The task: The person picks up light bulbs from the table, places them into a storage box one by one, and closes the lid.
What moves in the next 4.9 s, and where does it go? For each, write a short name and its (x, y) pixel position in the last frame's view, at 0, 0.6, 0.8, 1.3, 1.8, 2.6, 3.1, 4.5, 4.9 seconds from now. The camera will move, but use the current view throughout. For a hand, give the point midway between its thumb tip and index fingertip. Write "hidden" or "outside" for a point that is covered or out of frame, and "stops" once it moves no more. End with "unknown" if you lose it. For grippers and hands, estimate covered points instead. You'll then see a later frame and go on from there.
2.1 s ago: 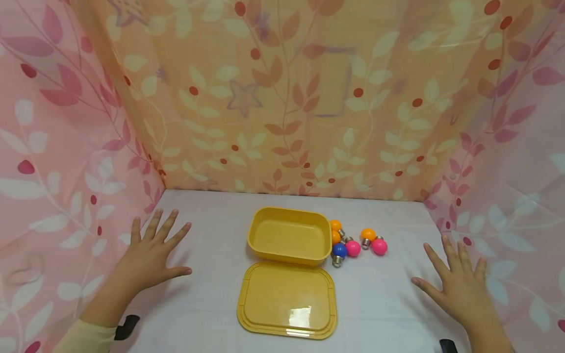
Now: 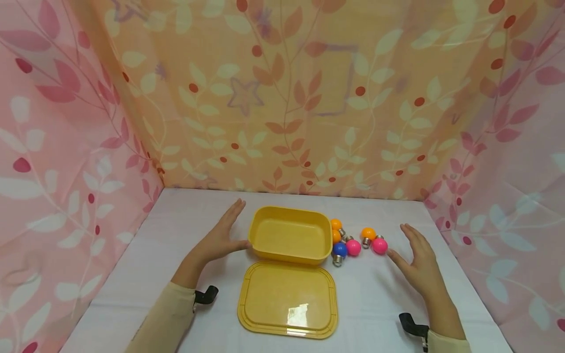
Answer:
pink light bulb: (380, 245) (380, 245) (380, 245) (380, 245) (380, 244) (380, 243) (387, 235) (316, 221) (295, 220)
left hand: (246, 225) (248, 229) (251, 232) stops
right hand: (394, 239) (390, 228) (388, 228) (388, 238) (384, 243) (383, 245) (391, 238) (320, 221) (301, 220)

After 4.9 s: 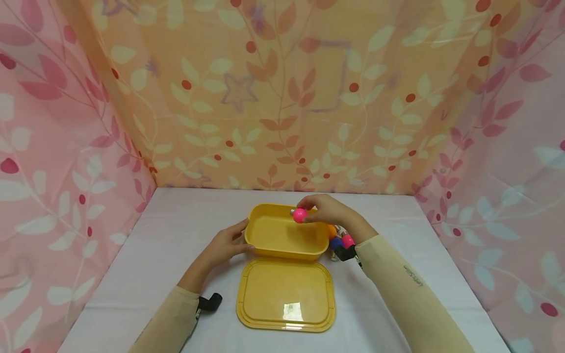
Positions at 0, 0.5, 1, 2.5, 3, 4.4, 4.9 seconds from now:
pink light bulb: (299, 215) (287, 221) (310, 228) stops
right hand: (298, 217) (288, 222) (292, 221) (366, 216) (369, 224) (368, 228) (367, 221)

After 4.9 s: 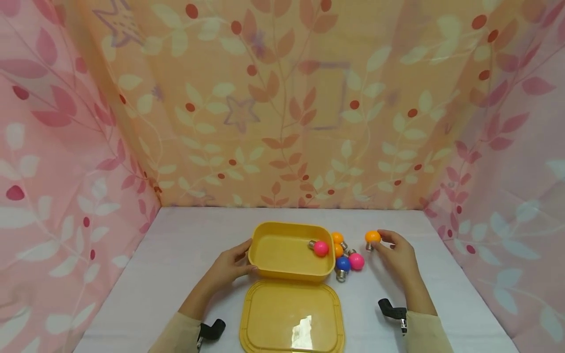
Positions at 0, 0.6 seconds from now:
right hand: (375, 237) (372, 226)

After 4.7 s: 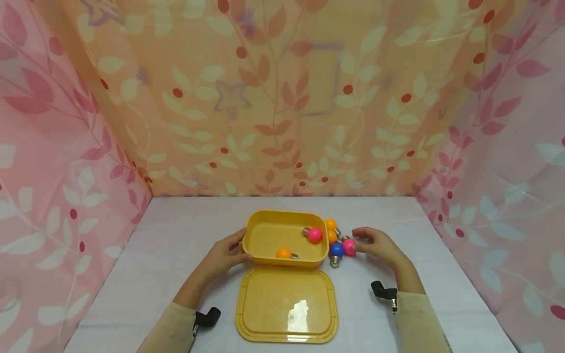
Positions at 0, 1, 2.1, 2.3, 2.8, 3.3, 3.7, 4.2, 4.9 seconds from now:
pink light bulb: (350, 247) (350, 247) (346, 220) (337, 222) (311, 230) (291, 224) (286, 224) (270, 228) (270, 228)
right hand: (351, 239) (351, 247) (349, 222) (340, 225) (314, 230) (296, 224) (292, 223) (305, 220) (332, 235)

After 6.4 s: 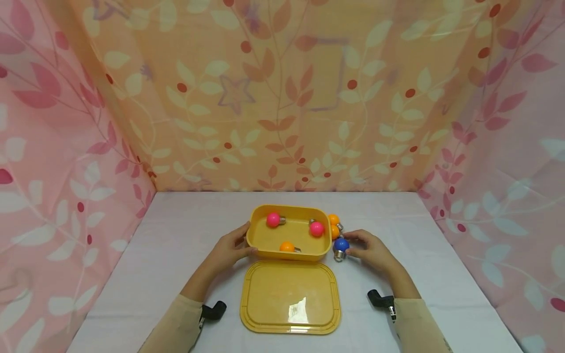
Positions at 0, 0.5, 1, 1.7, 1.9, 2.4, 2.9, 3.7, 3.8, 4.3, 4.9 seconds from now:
blue light bulb: (342, 246) (341, 247) (342, 246) (348, 236) (350, 234) (347, 224) (336, 208) (312, 207) (310, 208) (306, 213) (303, 225)
right hand: (344, 245) (342, 246) (343, 245) (349, 237) (351, 234) (348, 223) (336, 209) (310, 207) (308, 209) (304, 214) (305, 216)

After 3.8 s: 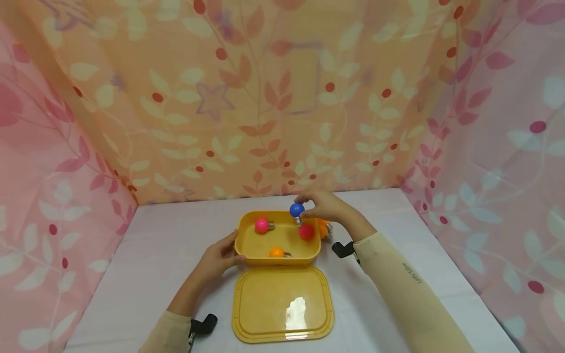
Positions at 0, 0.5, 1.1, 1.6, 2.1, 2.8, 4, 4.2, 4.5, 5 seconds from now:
blue light bulb: (297, 212) (293, 217) (291, 228) stops
right hand: (295, 212) (291, 217) (292, 220) (309, 219) (319, 226) (326, 229) (327, 240) (327, 240) (328, 240) (330, 236)

